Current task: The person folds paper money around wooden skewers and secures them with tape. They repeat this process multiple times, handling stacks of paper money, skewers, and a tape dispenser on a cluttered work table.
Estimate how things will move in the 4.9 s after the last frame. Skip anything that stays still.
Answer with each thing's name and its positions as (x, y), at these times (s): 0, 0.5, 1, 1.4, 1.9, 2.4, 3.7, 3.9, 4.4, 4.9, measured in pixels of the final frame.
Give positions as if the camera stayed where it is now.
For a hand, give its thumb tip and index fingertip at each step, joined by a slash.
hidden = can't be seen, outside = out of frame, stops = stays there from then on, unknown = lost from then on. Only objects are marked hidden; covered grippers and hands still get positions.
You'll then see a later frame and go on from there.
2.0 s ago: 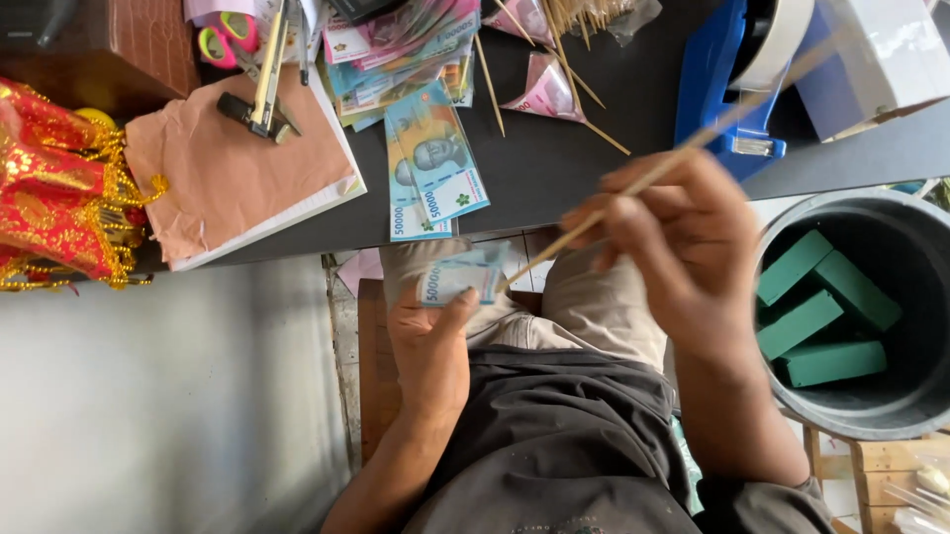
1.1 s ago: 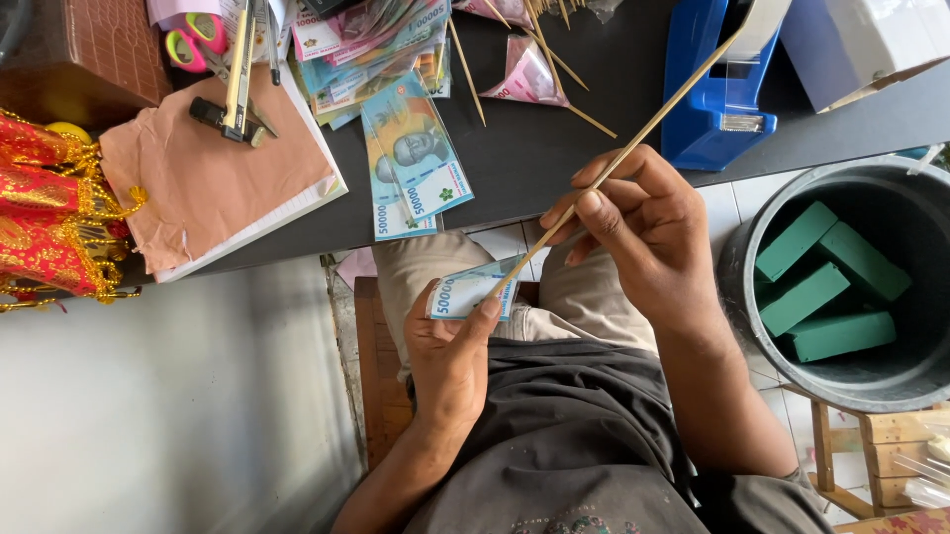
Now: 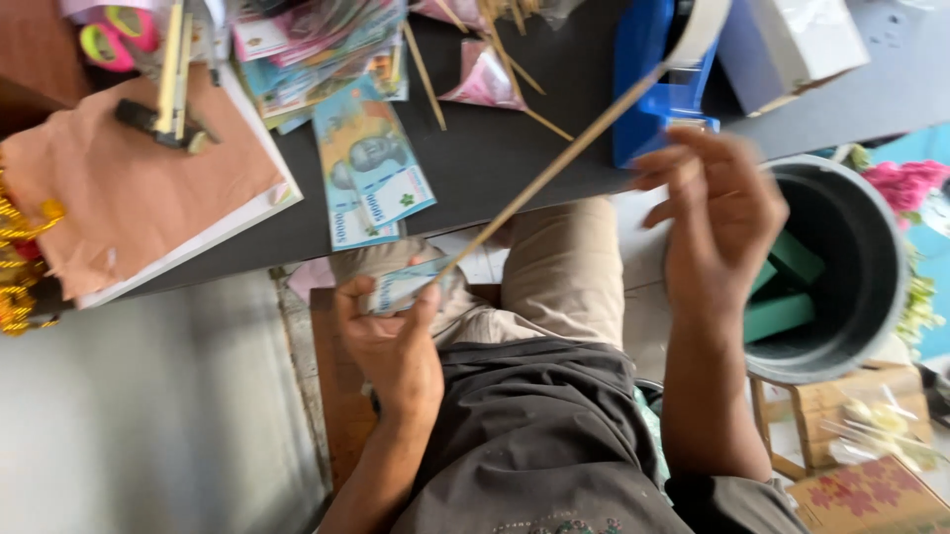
blue 50000 banknote: (408, 286) (409, 301) (480, 259) (587, 154) (576, 143) (537, 220) (519, 272) (528, 278) (518, 309) (515, 347)
wooden skewer: (552, 171) (546, 190) (647, 140) (637, 43) (619, 41) (768, 134) (699, 157) (716, 171) (724, 192) (740, 225)
left hand: (427, 292)/(376, 291) (432, 302)/(386, 301) (499, 269)/(461, 237) (584, 152)/(596, 124) (575, 134)/(566, 116) (564, 229)/(502, 189) (535, 282)/(507, 260) (537, 288)/(509, 268) (520, 318)/(500, 291) (510, 347)/(503, 308)
right hand: (677, 159)/(668, 136) (703, 82)/(687, 107) (703, 85)/(698, 92) (683, 119)/(671, 124) (649, 162)/(630, 174) (601, 286)/(639, 220) (541, 269)/(683, 187) (552, 276)/(727, 193) (546, 321)/(541, 261) (548, 315)/(525, 274)

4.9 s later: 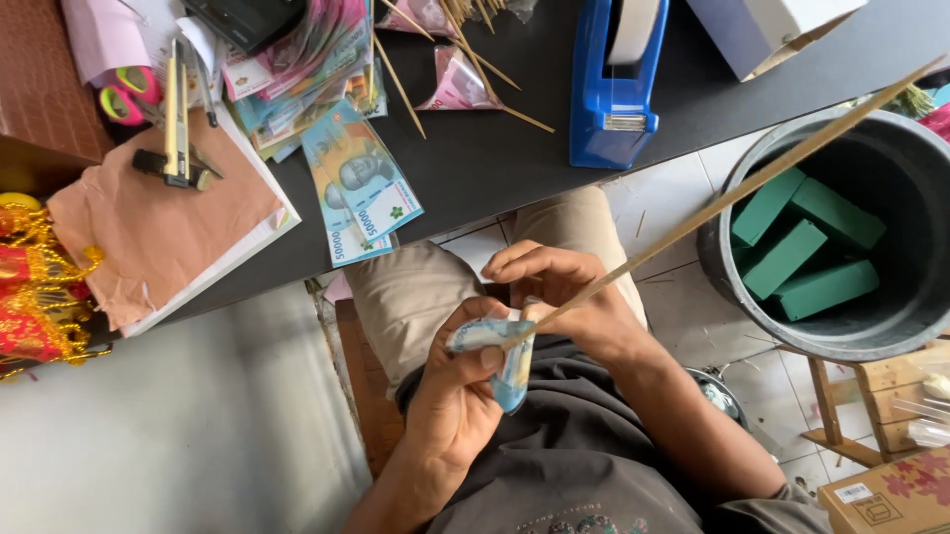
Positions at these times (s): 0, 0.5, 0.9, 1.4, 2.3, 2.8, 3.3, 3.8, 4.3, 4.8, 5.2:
blue 50000 banknote: (499, 349) (474, 329) (473, 321) (428, 304) (432, 283) (420, 280) (412, 314) (404, 313) hidden hidden hidden
wooden skewer: (720, 203) (624, 200) (598, 200) (563, 259) (512, 295) (501, 323) (489, 335) (494, 331) outside hidden hidden
left hand: (496, 348)/(490, 309) (493, 334)/(451, 322) (483, 321)/(443, 312) (440, 312)/(401, 279) (408, 300)/(359, 231) (347, 274)/(400, 253) (422, 329)/(432, 329) (413, 326)/(435, 322) (329, 334)/(375, 286) (393, 318)/(409, 291) (391, 317)/(400, 297)
right hand: (524, 315)/(501, 275) (494, 303)/(484, 283) (507, 279)/(497, 263) (535, 316)/(512, 319) (551, 299)/(535, 295) (527, 343)/(510, 343) (514, 348)/(500, 356) (534, 350)/(517, 341) (509, 29)/(525, 48) (505, 2)/outside (505, 18)/outside

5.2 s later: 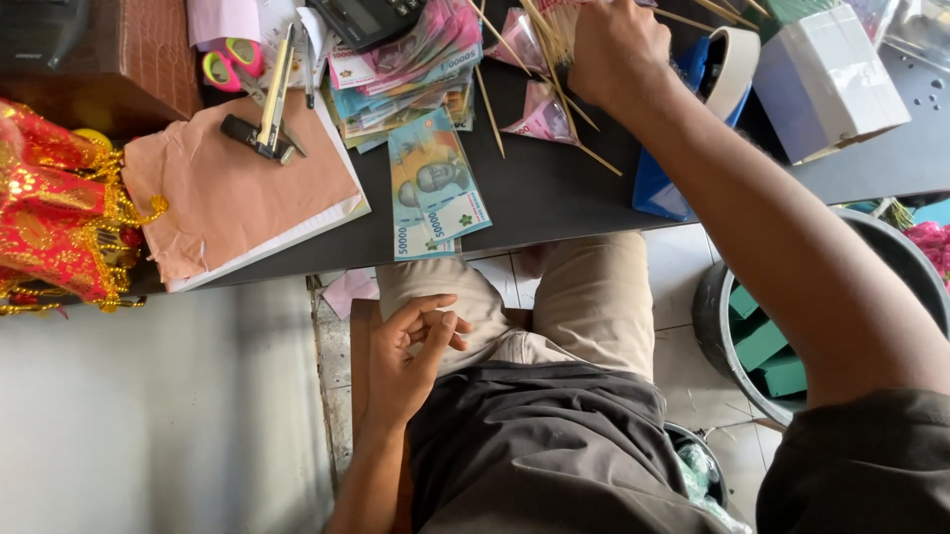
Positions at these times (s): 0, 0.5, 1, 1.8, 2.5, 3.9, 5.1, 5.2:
blue 50000 banknote: (439, 175) (439, 175) (438, 188) (448, 198) (475, 265) (545, 310) (534, 302) (534, 304)
wooden skewer: hidden hidden (618, 98) (593, 232) (637, 196) (536, 242) (554, 217) (550, 219)
blue 50000 banknote: (408, 211) (408, 211) (408, 211) (430, 178) (443, 205) stops
left hand: (452, 319)/(458, 303) (441, 312)/(431, 290) (446, 251)/(447, 242) (428, 223)/(432, 224) (403, 281)/(414, 282) (517, 288)/(549, 317) (534, 323)/(554, 309) (534, 325)/(555, 309)
right hand: (587, 73)/(593, 29) (565, 89)/(609, 40) (707, 182)/(743, 195) (564, 329)/(551, 313) (604, 292)/(611, 233) (567, 299)/(562, 292) (536, 288)/(534, 277) (540, 293)/(539, 283)

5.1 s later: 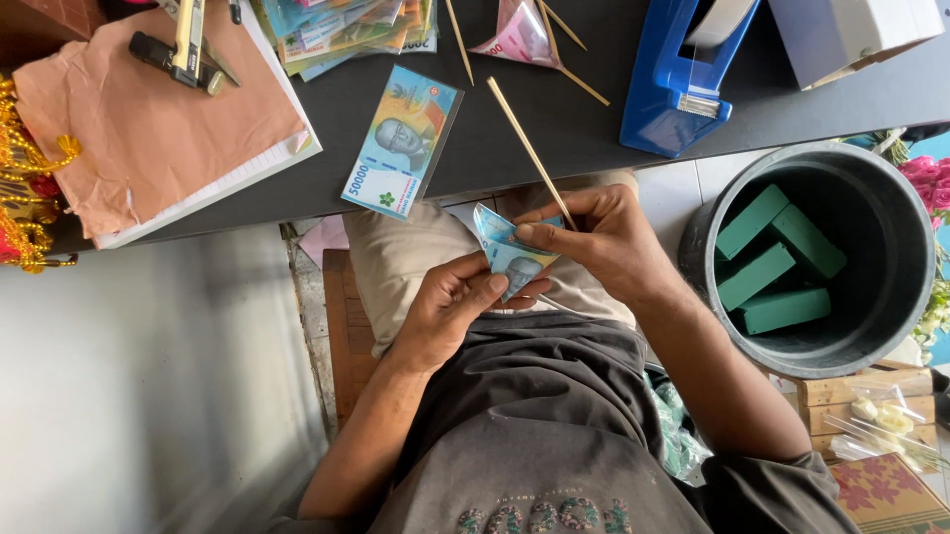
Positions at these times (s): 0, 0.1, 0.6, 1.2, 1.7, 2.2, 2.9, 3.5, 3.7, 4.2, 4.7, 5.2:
blue 50000 banknote: (511, 252) (512, 254) (481, 232) (459, 242) (439, 257) (461, 256) (470, 251) (466, 267) (486, 278) (466, 274) (591, 277) (657, 233)
wooden skewer: (531, 154) (527, 156) (446, 360) (569, 391) (528, 283) (536, 277) (547, 270) (583, 279) (596, 295) (575, 282) (651, 341) (677, 324)
blue tape dispenser: (686, 71) (686, 71) (686, 71) (686, 71) (686, 71) (686, 71) (686, 71) (686, 71) (686, 71) (717, 38) (733, 38) (743, 36)
left hand: (509, 276)/(532, 260) (510, 278)/(533, 260) (490, 304)/(490, 274) (467, 261)/(458, 265) (449, 277)/(445, 251) (462, 272)/(462, 263) (470, 267)/(461, 255) (486, 278)/(469, 273) (500, 288)/(493, 274) (489, 285)/(469, 275) (596, 306)/(601, 242) (654, 255)/(694, 153)
right hand: (512, 238)/(510, 225) (516, 242)/(515, 232) (506, 255)/(506, 248) (514, 313)/(535, 256) (603, 278)/(577, 275) (601, 281)/(585, 276) (601, 278)/(585, 273) (671, 215)/(674, 192) (652, 145)/(774, 76) (703, 119)/(733, 77) (774, 70)/(761, 82) (769, 94)/(763, 109)

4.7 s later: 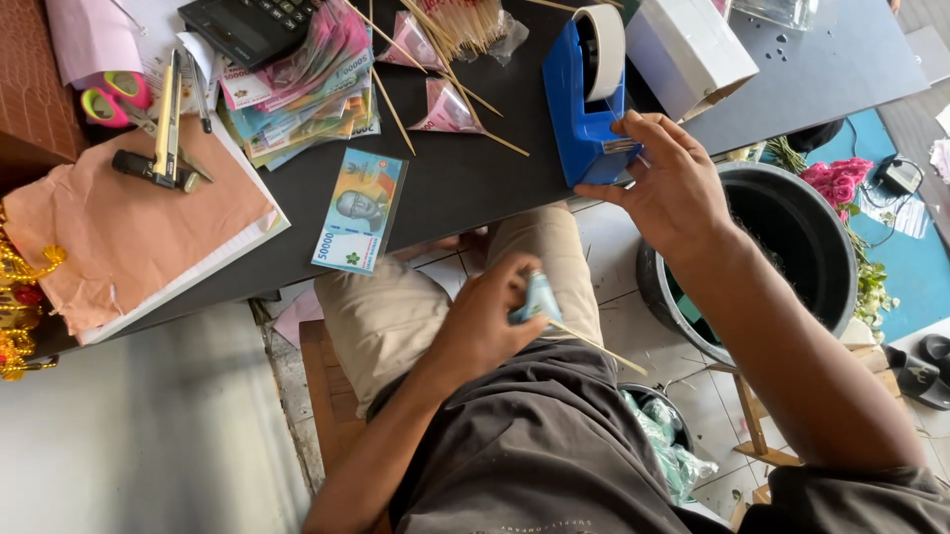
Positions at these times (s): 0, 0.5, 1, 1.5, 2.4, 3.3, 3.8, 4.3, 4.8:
blue 50000 banknote: (536, 300) (582, 254) (548, 254) (489, 246) (483, 275) (482, 285) (482, 290) (466, 287) (461, 298)
wooden skewer: (597, 346) (616, 327) (618, 328) (622, 234) (634, 209) (666, 208) (657, 181) (605, 195) (568, 193)
left hand: (545, 324)/(539, 268) (583, 272)/(596, 186) (560, 278)/(570, 223) (505, 259)/(470, 197) (504, 283)/(454, 224) (495, 291)/(469, 236) (486, 286)/(475, 241) (484, 299)/(414, 255) (473, 308)/(422, 295)
right hand: (629, 118)/(623, 127) (634, 135)/(633, 146) (615, 165)/(620, 179) (599, 274)/(635, 214) (515, 274)/(569, 212) (554, 270)/(614, 175) (533, 293)/(561, 184) (502, 272)/(562, 175) (491, 258)/(510, 190)

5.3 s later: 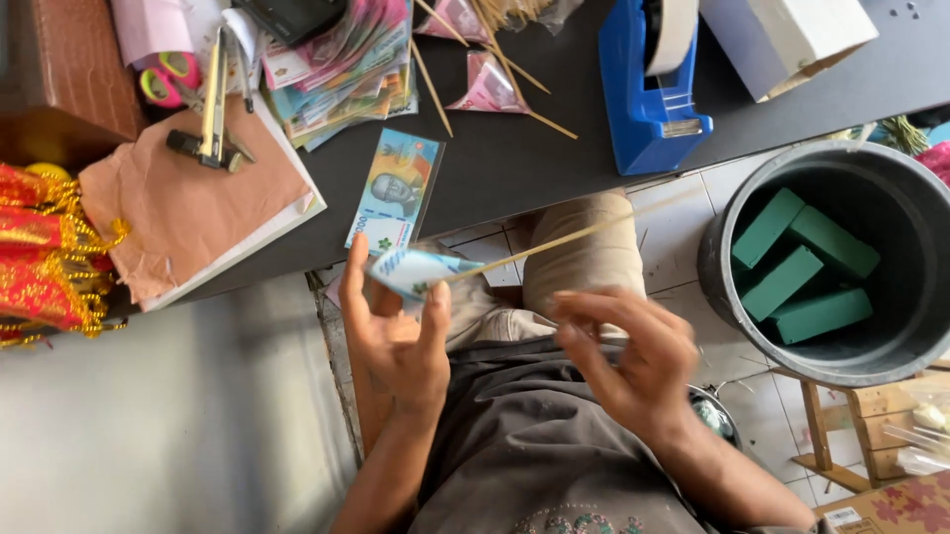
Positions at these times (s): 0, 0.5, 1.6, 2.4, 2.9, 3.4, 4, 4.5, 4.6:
blue 50000 banknote: (417, 273) (424, 266) (448, 254) (418, 261) (404, 305) (386, 308) hidden hidden hidden
wooden skewer: (572, 237) (576, 274) (534, 269) (493, 317) (481, 340) (469, 343) outside hidden hidden
left hand: (446, 285)/(357, 238) (454, 275)/(397, 215) (433, 276)/(316, 199) (417, 259)/(419, 258) (407, 314)/(422, 310) (387, 319)/(408, 325) (364, 280)/(323, 240) (376, 250)/(386, 232) (370, 255)/(385, 239)
right hand: (549, 323)/(553, 292) (559, 276)/(549, 268) (581, 285)/(572, 276) (519, 350)/(505, 337) (519, 362)/(500, 358) (506, 364)/(491, 350) outside/(496, 19) (375, 44)/(372, 46) (395, 135)/(383, 125)

